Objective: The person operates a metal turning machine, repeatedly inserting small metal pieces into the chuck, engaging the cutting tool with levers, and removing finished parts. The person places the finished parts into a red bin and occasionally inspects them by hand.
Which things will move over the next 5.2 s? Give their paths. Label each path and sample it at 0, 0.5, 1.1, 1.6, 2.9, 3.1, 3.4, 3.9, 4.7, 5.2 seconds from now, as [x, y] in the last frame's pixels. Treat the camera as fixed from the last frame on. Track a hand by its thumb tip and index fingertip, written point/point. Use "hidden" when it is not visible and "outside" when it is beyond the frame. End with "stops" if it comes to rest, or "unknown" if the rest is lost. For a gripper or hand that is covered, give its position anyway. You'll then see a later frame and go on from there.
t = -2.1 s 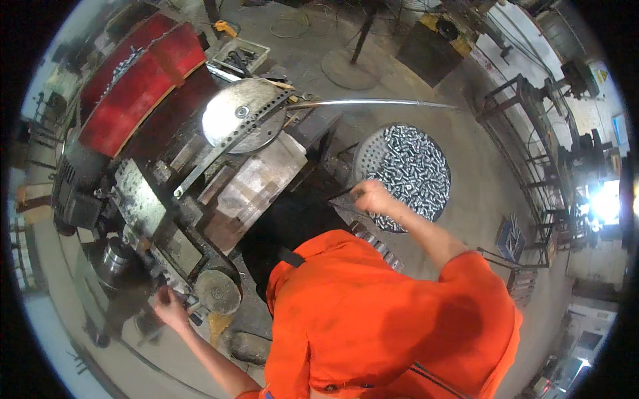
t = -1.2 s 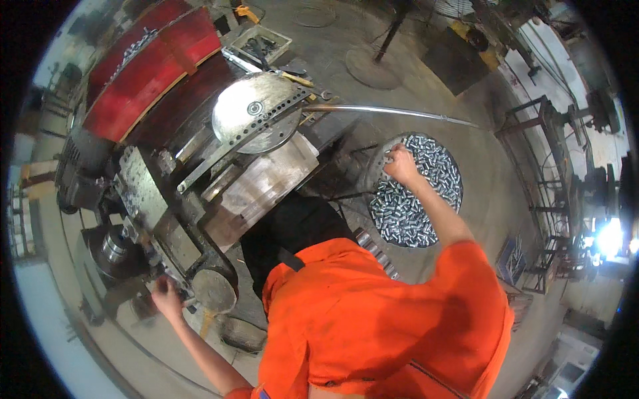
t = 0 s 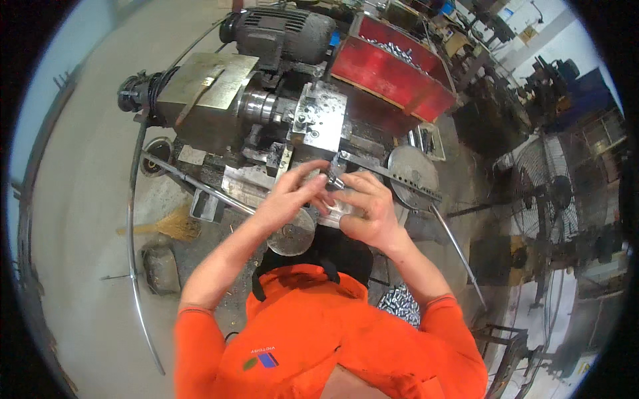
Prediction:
long steel clamping lever: [131, 221] [131, 221] [128, 222] [97, 195] [113, 193] stops
steel feed lever with large disc: [459, 254] [459, 254] [459, 254] [459, 254] [427, 264] [412, 267] [405, 267] [429, 262] [470, 250] [470, 250]
small shiny metal piece: [334, 182] [287, 111] [282, 111] [290, 110] [280, 115] stops
left hand: [318, 177]/[325, 167] [129, 250]/[119, 240] [136, 260]/[130, 262] [90, 232]/[85, 227] [170, 164]/[172, 169] [169, 165]/[171, 168] [169, 163]/[170, 165] [171, 166]/[172, 169] [207, 205]/[194, 206] [203, 214]/[195, 212]
right hand: [346, 217]/[335, 192] [291, 128]/[290, 123] [284, 127]/[285, 121] [288, 126]/[286, 121] [427, 297]/[427, 297] [403, 309]/[395, 302] [392, 310]/[386, 300] [434, 290]/[438, 281] [437, 259]/[401, 252] [451, 283]/[413, 359]

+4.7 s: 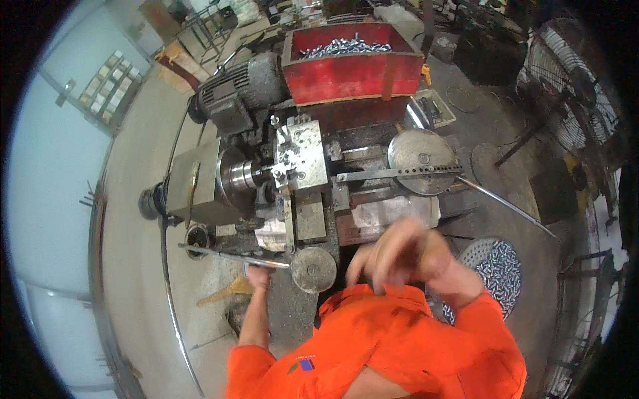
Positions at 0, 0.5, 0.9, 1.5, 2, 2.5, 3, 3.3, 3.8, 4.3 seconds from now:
long steel clamping lever: [167, 284] [167, 284] [167, 284] [162, 292] [195, 305] [188, 295] [184, 280] stops
left hand: [258, 262]/[249, 266] [258, 272]/[251, 271] [216, 284]/[211, 278] [169, 310]/[171, 319] [207, 314]/[208, 325] [208, 309]/[198, 313] [254, 238]/[249, 236] [247, 236]/[244, 236] [243, 233]/[239, 232] [241, 234]/[240, 235]
right hand: [431, 271]/[385, 278] [413, 318]/[392, 389] [371, 330]/[361, 390] [271, 183]/[273, 178] [272, 180]/[275, 172] [320, 90]/[308, 66] [458, 193]/[455, 177] [482, 265]/[484, 261] [472, 273]/[474, 270] [475, 278]/[475, 271]

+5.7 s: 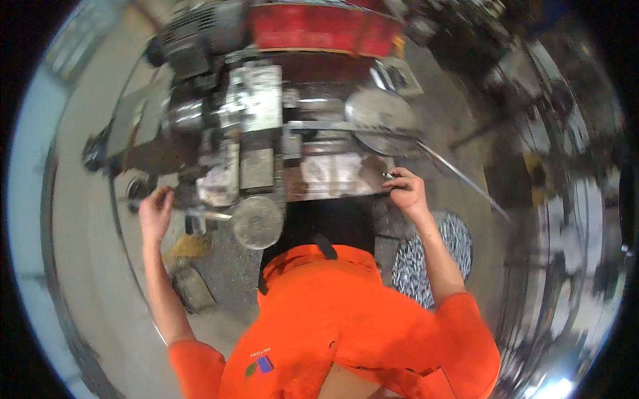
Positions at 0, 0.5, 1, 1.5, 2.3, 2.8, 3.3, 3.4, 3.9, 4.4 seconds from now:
long steel clamping lever: [122, 249] [133, 262] [134, 265] [105, 259] [110, 253] stops
steel feed lever with large disc: [467, 181] [467, 181] hidden hidden [470, 181] [446, 195] [414, 218] [413, 216] [454, 188] [466, 182]
small shiny metal piece: [387, 177] [220, 109] [222, 102] [229, 101] [215, 115] stops
left hand: [168, 195]/[166, 191] [154, 291]/[148, 293] [152, 289]/[149, 294] [110, 289]/[106, 287] [183, 229]/[180, 223] [143, 199]/[148, 204] [148, 201]/[147, 198] [147, 201]/[147, 200] [150, 198]/[156, 206] [192, 223]/[182, 228]
right hand: [392, 191]/[383, 182] [225, 122]/[223, 115] [215, 118]/[216, 115] [215, 116]/[225, 109] [428, 156]/[426, 140] [455, 220]/[460, 216] [415, 257]/[408, 248] [413, 257]/[408, 247] [464, 206]/[468, 198] [464, 191]/[474, 179]

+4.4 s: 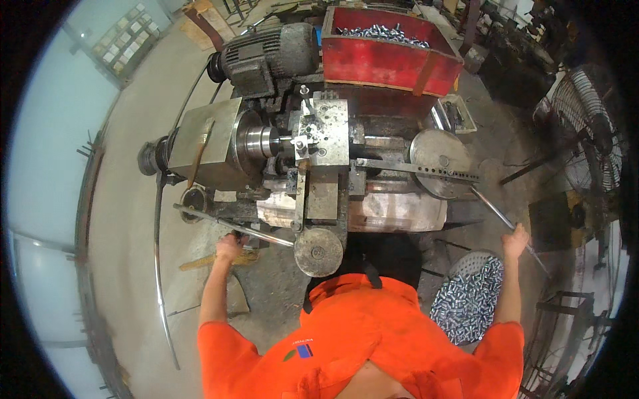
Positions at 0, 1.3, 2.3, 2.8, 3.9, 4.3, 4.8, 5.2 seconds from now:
long steel clamping lever: [157, 247] [157, 264] [177, 256] [173, 252] [173, 252] [173, 252] [173, 252] [180, 271]
small shiny metal piece: hidden hidden hidden hidden [458, 275] [487, 250] [311, 137] [289, 135]
left hand: [244, 235]/[232, 238] [166, 280]/[159, 281] [191, 278]/[182, 280] [252, 208]/[248, 202] [248, 203]/[245, 201] [260, 206]/[254, 203] [183, 243]/[177, 236] [196, 294]/[190, 297]
right hand: [509, 236]/[519, 224] [293, 154]/[295, 149] [343, 86]/[332, 66] [462, 204]/[461, 187] [463, 270]/[469, 271] [485, 258]/[483, 253] [330, 166]/[317, 154] [292, 148]/[289, 142]

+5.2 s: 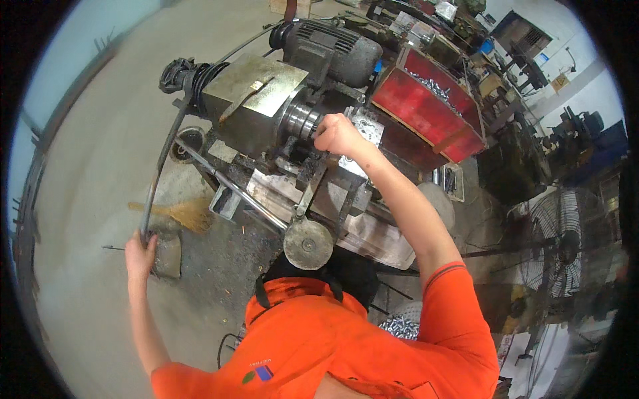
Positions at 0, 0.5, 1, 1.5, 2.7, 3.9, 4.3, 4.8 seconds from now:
long steel clamping lever: [149, 204] [146, 200] [125, 159] [132, 172] stops
steel feed lever with large disc: hidden hidden hidden [470, 298] [409, 298] [467, 287] stops
left hand: [152, 237]/[143, 237] [143, 229]/[136, 230] [109, 188]/[105, 184] [209, 206]/[210, 194] [199, 153]/[198, 153] [224, 205]/[214, 204] [221, 213]/[213, 207] [131, 161]/[129, 160]
right hand: [321, 141]/[318, 135] [321, 138]/[322, 135] [327, 141]/[327, 133] [449, 253]/[450, 243] [394, 335]/[392, 326] [465, 289]/[471, 287] [447, 284]/[469, 276] [339, 151]/[337, 139]

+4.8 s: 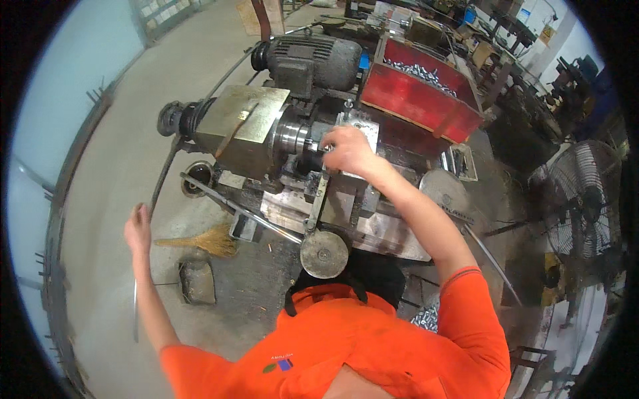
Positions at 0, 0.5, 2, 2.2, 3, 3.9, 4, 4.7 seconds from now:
long steel clamping lever: [147, 224] [159, 226] [173, 230] stops
small shiny metal piece: [313, 143] [294, 140] hidden hidden hidden hidden hidden hidden
small shiny metal piece: hidden hidden hidden hidden [457, 297] [368, 223] [362, 219] [317, 194]
left hand: [145, 208]/[143, 208] [154, 252]/[158, 266] [267, 201]/[262, 200] [268, 200]/[263, 201] [267, 199]/[264, 198] [364, 221]/[358, 231] [358, 220]/[352, 230] [310, 200]/[309, 200]
right hand: [333, 159]/[330, 148] [300, 158]/[301, 148] [445, 309]/[448, 310] [444, 308]/[447, 308] [451, 300]/[450, 297] [371, 250]/[365, 235] [365, 248]/[358, 235] [333, 216]/[323, 207]

